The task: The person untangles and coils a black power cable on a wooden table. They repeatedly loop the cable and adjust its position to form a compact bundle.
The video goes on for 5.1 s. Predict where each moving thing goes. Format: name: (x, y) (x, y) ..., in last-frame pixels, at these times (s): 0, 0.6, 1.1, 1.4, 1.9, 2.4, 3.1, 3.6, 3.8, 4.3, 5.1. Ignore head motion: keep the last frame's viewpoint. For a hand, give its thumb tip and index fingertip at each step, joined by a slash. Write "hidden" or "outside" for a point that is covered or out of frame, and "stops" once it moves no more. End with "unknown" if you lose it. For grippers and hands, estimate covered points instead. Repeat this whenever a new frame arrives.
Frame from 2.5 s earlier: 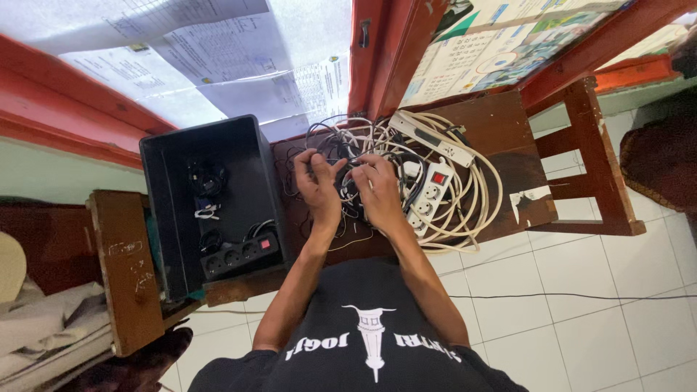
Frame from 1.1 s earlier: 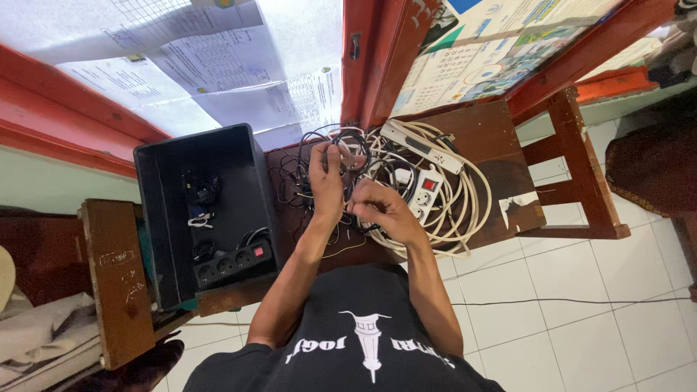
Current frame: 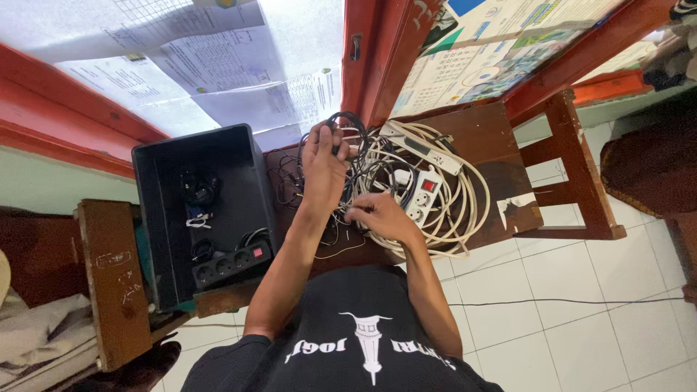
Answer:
black coiled cable: (345, 134) (370, 174) (380, 184) (372, 175) (365, 168) (372, 174) (373, 176) (376, 179) (377, 175) (372, 179) (370, 174)
left hand: (322, 128)/(336, 127) (355, 161)/(361, 159) (364, 178)/(375, 182) (357, 160)/(370, 178) (343, 151)/(360, 164) (355, 163)/(370, 177) (356, 165)/(367, 179) (373, 160)/(375, 179) (363, 155)/(369, 171) (361, 160)/(363, 185) (354, 150)/(352, 171)
right hand: (350, 214)/(350, 217) (383, 182)/(392, 170) (388, 176)/(383, 163) (379, 167)/(371, 154) (384, 169)/(378, 178) (388, 168)/(392, 171) (388, 171)/(385, 158) (388, 172)/(384, 158) (385, 174)/(384, 158) (383, 179)/(379, 165) (374, 170)/(365, 169)

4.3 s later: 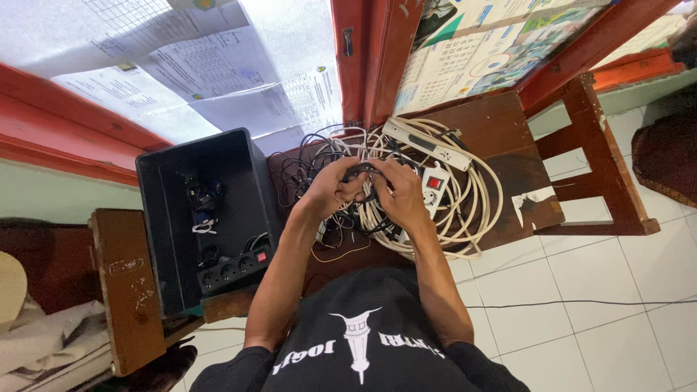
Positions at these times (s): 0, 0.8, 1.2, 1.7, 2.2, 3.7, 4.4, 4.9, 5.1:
black coiled cable: (365, 175) (365, 171) (361, 165) (352, 165) (349, 163) (347, 159) (345, 161) (333, 151) (335, 152)
left hand: (354, 157)/(356, 181) (345, 147)/(343, 168) (339, 141)/(342, 163) (331, 144)/(341, 162) (344, 149)/(349, 170) (324, 142)/(331, 160) (331, 141)/(334, 160) (307, 138)/(317, 152) (311, 138)/(319, 151)
right hand: (375, 175)/(370, 161) (370, 167)/(362, 167) (358, 183)/(351, 167) (367, 182)/(376, 152) (360, 182)/(353, 168) (361, 183)/(354, 191) (358, 178)/(365, 188) (372, 197)/(373, 203) (367, 224)/(365, 224)

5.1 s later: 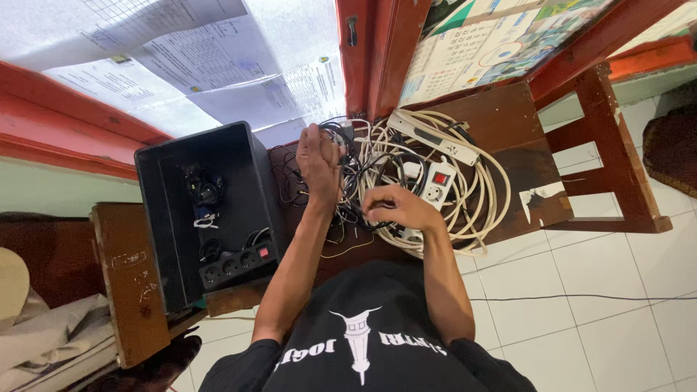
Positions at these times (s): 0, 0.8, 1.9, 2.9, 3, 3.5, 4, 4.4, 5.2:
black coiled cable: (337, 144) (350, 155) (361, 167) (347, 148) (347, 146) (322, 132) (352, 145) (341, 135) (339, 137)
left hand: (312, 129)/(320, 142) (337, 140)/(344, 152) (337, 151)/(338, 171) (323, 134)/(336, 154) (322, 135)/(336, 154) (291, 130)/(309, 148) (333, 139)/(344, 159) (316, 133)/(336, 144) (314, 134)/(335, 146)
right hand: (369, 218)/(367, 218) (372, 165)/(358, 178) (373, 181)/(385, 183) (396, 169)/(377, 165) (391, 165)/(372, 168) (400, 199)/(404, 218) (363, 171)/(361, 167) (370, 248)/(365, 246) (419, 168)/(398, 187)

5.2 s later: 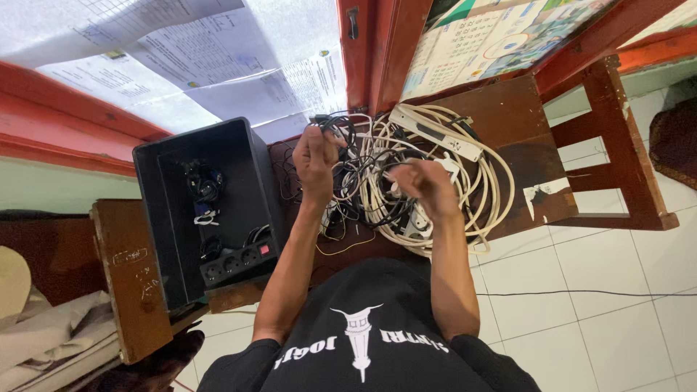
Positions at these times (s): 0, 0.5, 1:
black coiled cable: (338, 134) (363, 146) (369, 151)
left hand: (313, 131)/(334, 144) (335, 135)/(348, 155) (344, 141)/(353, 163)
right hand: (419, 165)/(398, 184) (374, 172)/(368, 159) (387, 161)/(382, 162)

